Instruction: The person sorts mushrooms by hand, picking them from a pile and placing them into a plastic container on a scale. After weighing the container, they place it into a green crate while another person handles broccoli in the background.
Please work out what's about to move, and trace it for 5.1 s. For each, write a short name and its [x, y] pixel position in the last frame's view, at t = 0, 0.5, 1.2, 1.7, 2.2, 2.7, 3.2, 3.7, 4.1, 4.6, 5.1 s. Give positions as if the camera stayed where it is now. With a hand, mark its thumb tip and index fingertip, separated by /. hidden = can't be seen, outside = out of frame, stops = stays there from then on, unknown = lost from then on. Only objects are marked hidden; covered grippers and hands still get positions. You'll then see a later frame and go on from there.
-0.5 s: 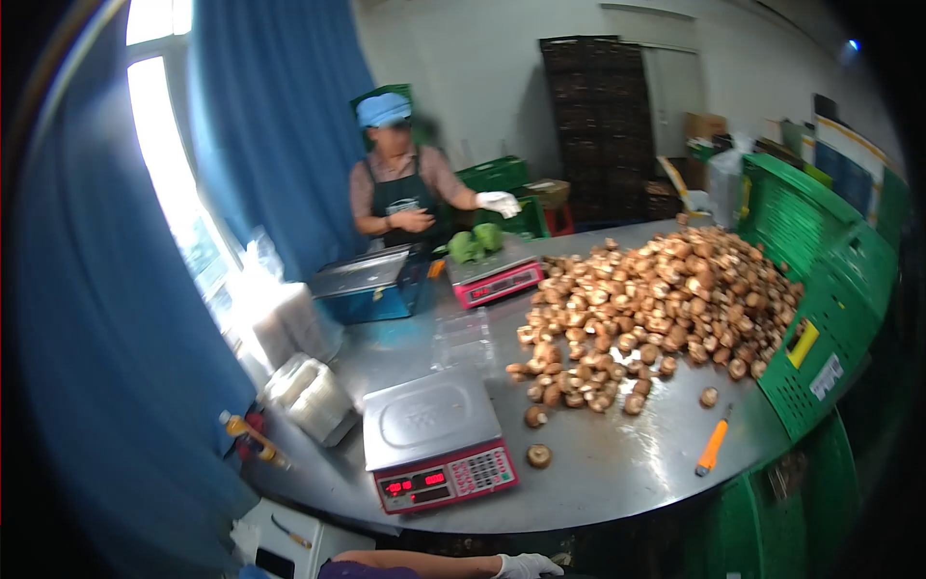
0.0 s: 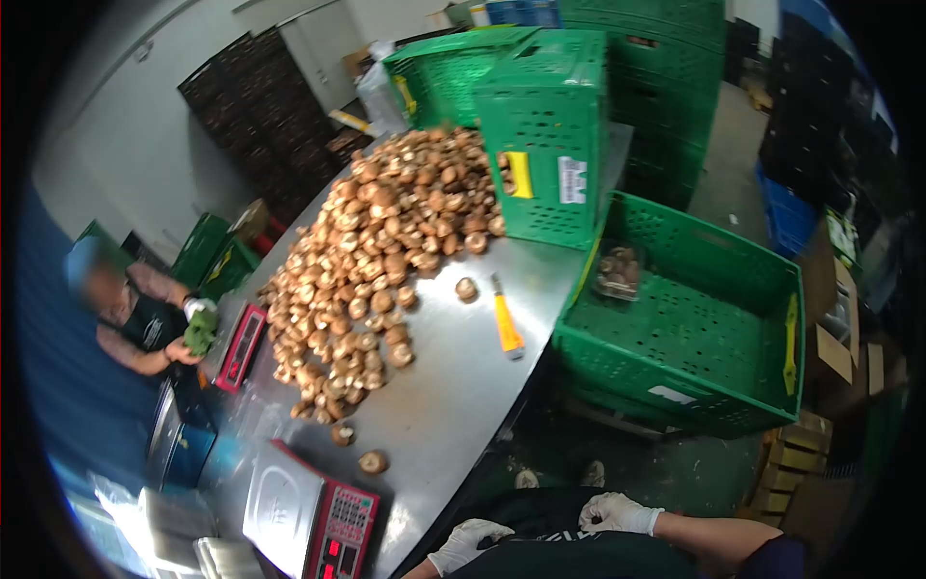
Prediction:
clear plastic clamshell container: hidden hidden [209, 568] [213, 567] [201, 549] [273, 503] stops
brown mushroom: [342, 433] [342, 433] [342, 433] [342, 433] [342, 433] [341, 435] [345, 484] hidden hidden hidden hidden
left hand: [504, 549]/[511, 532] [532, 544]/[531, 534] [216, 572]/[214, 575] [223, 573]/[229, 575] [210, 556]/[212, 558] [304, 521]/[283, 515] [356, 535]/[328, 517] [345, 400]/[316, 377] [365, 372]/[346, 359] [338, 351]/[313, 333] [364, 233]/[339, 211]
right hand: [579, 535]/[589, 529] [610, 521]/[602, 520] [462, 512]/[459, 513] [404, 491]/[401, 493] [406, 443]/[404, 446] [339, 441]/[329, 429] [334, 487]/[333, 481] [446, 284]/[444, 277] [372, 343]/[374, 320] [315, 308]/[312, 286] [355, 203]/[352, 177]

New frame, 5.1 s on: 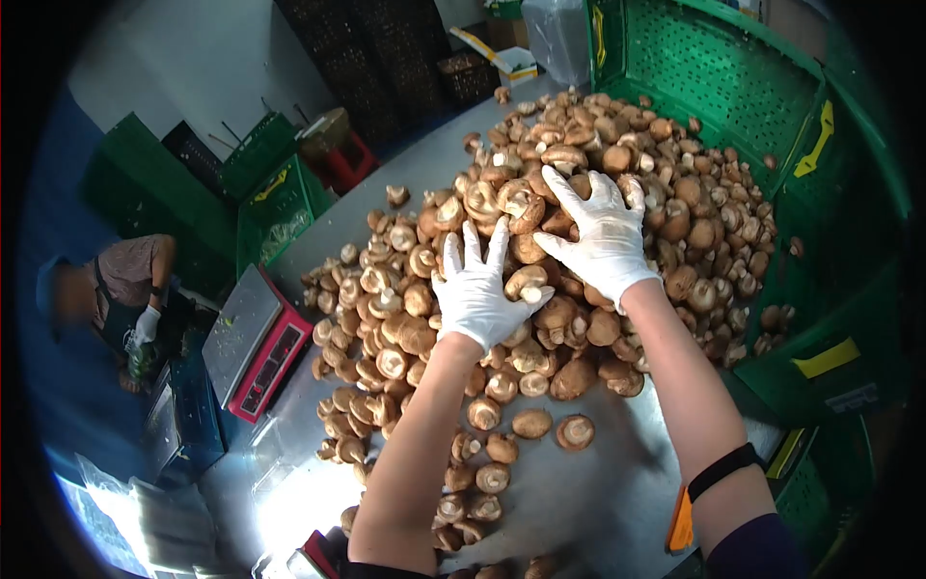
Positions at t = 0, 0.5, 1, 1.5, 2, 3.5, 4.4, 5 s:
brown mushroom: hidden [746, 466] [746, 466] [746, 466] [746, 466] [750, 414] [619, 533] [619, 533]
handful of brown mushrooms: hidden hidden hidden hidden hidden [465, 572] outside outside
left hand: [542, 301]/[497, 228] [469, 461]/[452, 418] [448, 297]/[446, 249] [463, 367]/[474, 345] [351, 480]/[387, 469] outside outside outside
right hand: [542, 231]/[551, 170] [476, 435]/[474, 398] [444, 494]/[437, 461] [451, 491]/[447, 458] [472, 495]/[460, 475] [744, 439]/[753, 416] outside outside

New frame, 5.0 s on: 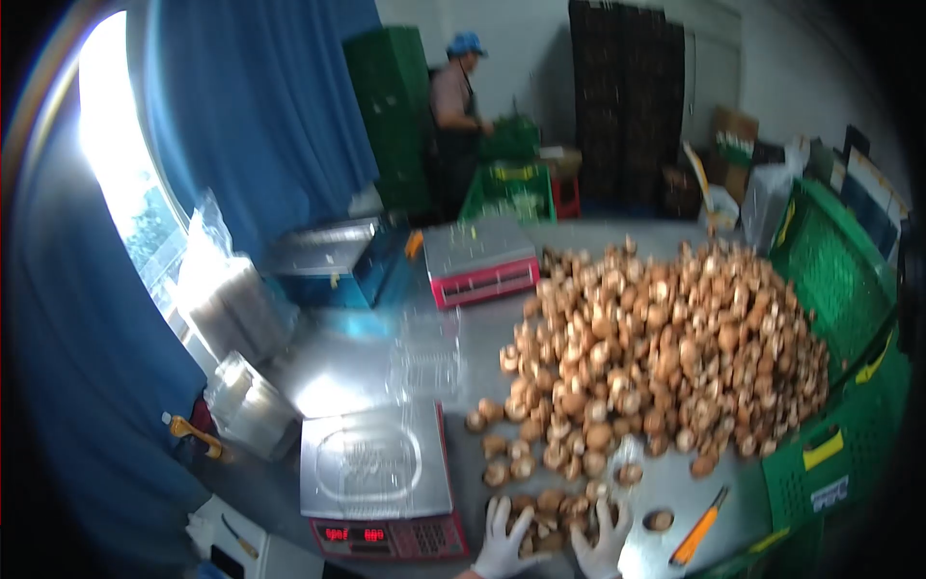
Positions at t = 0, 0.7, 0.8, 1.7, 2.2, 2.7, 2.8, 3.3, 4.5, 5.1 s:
handful of brown mushrooms: [557, 514] [567, 493] [568, 493] [555, 520] [553, 527] [551, 529] [552, 529] [555, 524] [557, 514] [577, 511]
left hand: [548, 548]/[528, 505] [562, 552]/[560, 493] [562, 551]/[563, 491] [564, 552]/[571, 502] [555, 561]/[529, 505] [567, 551]/[554, 502] [568, 548]/[558, 502] [524, 541]/[520, 520] [565, 535]/[558, 493] [578, 540]/[582, 485]
right hand: [577, 531]/[600, 506] [566, 521]/[590, 490] [565, 518]/[588, 488] [571, 527]/[593, 496] [609, 531]/[630, 506] [593, 519]/[603, 497] [590, 521]/[603, 498] [611, 523]/[628, 499] [587, 504]/[593, 483] [591, 509]/[611, 485]

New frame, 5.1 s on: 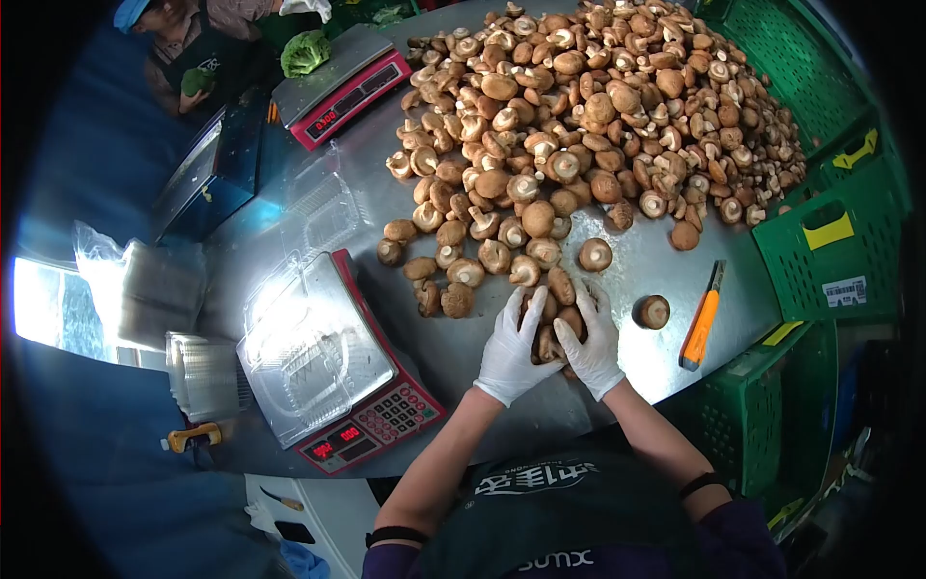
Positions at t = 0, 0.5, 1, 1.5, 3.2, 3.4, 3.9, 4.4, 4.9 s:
handful of brown mushrooms: [553, 317] [558, 293] [353, 300] [308, 376] hidden [315, 378] stops
brown mushroom: hidden hidden hidden hidden [495, 295] [472, 308] [304, 393] [319, 376] [319, 376]
left hand: [561, 361]/[538, 290] [564, 340]/[529, 266] [356, 362]/[261, 319] [320, 415]/[253, 380] [312, 385]/[296, 349] [297, 399]/[264, 367] [219, 433]/[208, 420] [234, 409]/[220, 392] [505, 370]/[502, 338]
right hand: [559, 319]/[575, 280] [564, 291]/[575, 253] [304, 343]/[306, 261] [290, 393]/[268, 363] [499, 312]/[503, 290] [479, 300]/[457, 284] [296, 408]/[282, 381] [503, 284]/[506, 258] [549, 345]/[554, 302]

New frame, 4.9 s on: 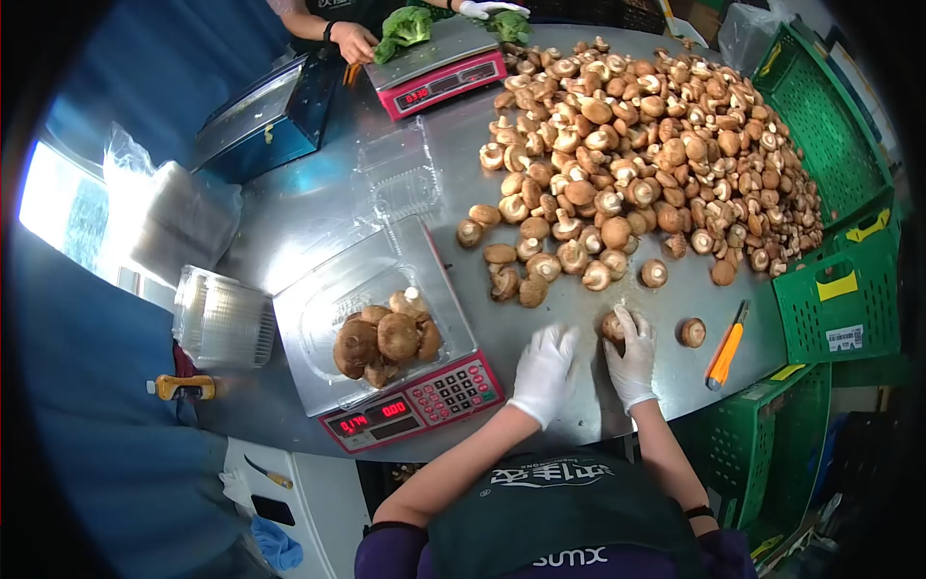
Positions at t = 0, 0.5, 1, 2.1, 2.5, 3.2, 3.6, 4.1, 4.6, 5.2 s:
handful of brown mushrooms: [376, 340] [376, 340] [376, 340] [376, 340] [376, 340] [376, 340] [376, 340] [396, 346] stops
brown mushroom: hidden [570, 308] [590, 333] [548, 360] [541, 369] [535, 404] [317, 382] [335, 350] stops
brown mushroom: [615, 327] [624, 329] [621, 326] [619, 330] [618, 329] [618, 329] [618, 328] [615, 328] [574, 341] [574, 341]
left hand: [572, 361]/[578, 330] [564, 317]/[561, 294] [593, 347]/[583, 305] [516, 360]/[541, 337] [503, 361]/[533, 353] [544, 420]/[526, 381] [335, 391]/[301, 365] [360, 353]/[326, 319] [354, 343]/[339, 315] [364, 355]/[316, 311]
right hand: [605, 347]/[619, 308] [634, 324]/[628, 310] [635, 334]/[639, 309] [613, 340]/[632, 306] [613, 338]/[631, 306] [614, 336]/[631, 302] [614, 336]/[632, 302] [614, 336]/[633, 301] [483, 352]/[491, 291] [406, 355]/[400, 305]

